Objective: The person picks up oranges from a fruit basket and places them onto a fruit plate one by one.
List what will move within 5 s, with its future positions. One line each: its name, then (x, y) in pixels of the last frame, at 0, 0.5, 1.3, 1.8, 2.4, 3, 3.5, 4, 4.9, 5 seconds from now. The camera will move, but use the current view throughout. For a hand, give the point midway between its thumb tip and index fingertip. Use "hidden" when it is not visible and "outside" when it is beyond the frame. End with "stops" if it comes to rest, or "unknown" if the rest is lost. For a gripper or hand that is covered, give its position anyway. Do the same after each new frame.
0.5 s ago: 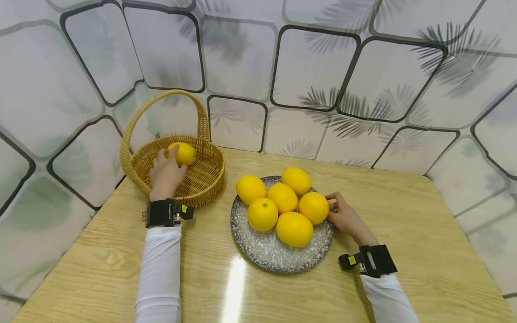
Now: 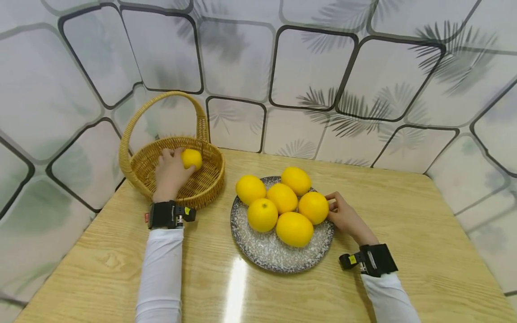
orange: (191, 160) (195, 165) (196, 169) (186, 156) (196, 154) (206, 155) (215, 161) (231, 169) (250, 199) (253, 205)
left hand: (188, 156) (196, 162) (197, 168) (186, 156) (200, 153) (209, 155) (220, 162) (237, 170) (256, 196) (260, 197)

